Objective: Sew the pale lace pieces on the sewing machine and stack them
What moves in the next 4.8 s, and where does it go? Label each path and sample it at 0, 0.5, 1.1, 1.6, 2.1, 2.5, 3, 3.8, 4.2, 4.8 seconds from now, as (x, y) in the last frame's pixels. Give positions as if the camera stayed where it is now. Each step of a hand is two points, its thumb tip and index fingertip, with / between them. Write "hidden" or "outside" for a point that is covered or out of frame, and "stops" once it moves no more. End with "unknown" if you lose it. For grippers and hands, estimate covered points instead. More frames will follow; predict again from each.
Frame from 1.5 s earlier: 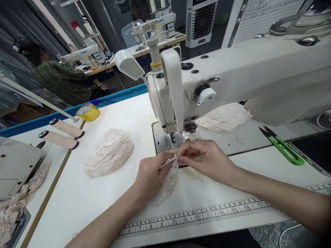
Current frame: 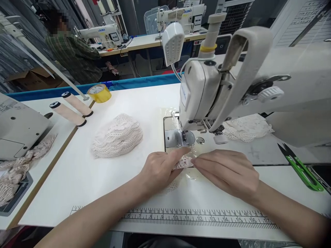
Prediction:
pale lace piece: (182, 165) (183, 167) (181, 156) (181, 150) (182, 149) (183, 147) (183, 148) (182, 146) stops
left hand: (186, 162)/(189, 152) (183, 162)/(187, 162) (186, 163)/(192, 156) (187, 160)/(192, 150) (190, 157)/(190, 145) (190, 157)/(191, 145) (189, 155)/(189, 143) (167, 147)/(177, 150) (184, 141)/(184, 147) (183, 157)/(190, 151)
right hand: (198, 162)/(196, 165) (205, 174)/(190, 177) (191, 147)/(192, 154) (201, 151)/(194, 152) (200, 148)/(191, 143) (201, 147)/(192, 144) (201, 146)/(193, 143) (195, 146)/(191, 146) (194, 139)/(193, 142) (196, 151)/(193, 155)

